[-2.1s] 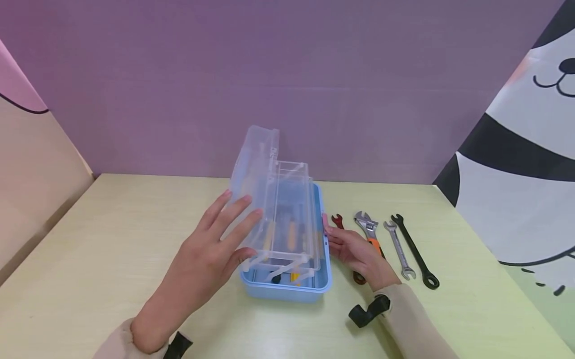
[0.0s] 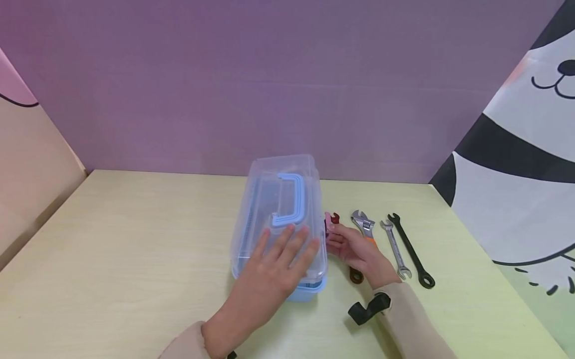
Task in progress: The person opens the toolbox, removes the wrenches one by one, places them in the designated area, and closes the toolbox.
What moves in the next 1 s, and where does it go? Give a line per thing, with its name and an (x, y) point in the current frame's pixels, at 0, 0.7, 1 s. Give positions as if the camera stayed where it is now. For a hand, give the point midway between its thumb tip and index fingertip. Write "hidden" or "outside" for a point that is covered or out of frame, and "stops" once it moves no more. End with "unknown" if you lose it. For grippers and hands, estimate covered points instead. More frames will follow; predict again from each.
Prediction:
left hand: (314, 251) (322, 260) (322, 261)

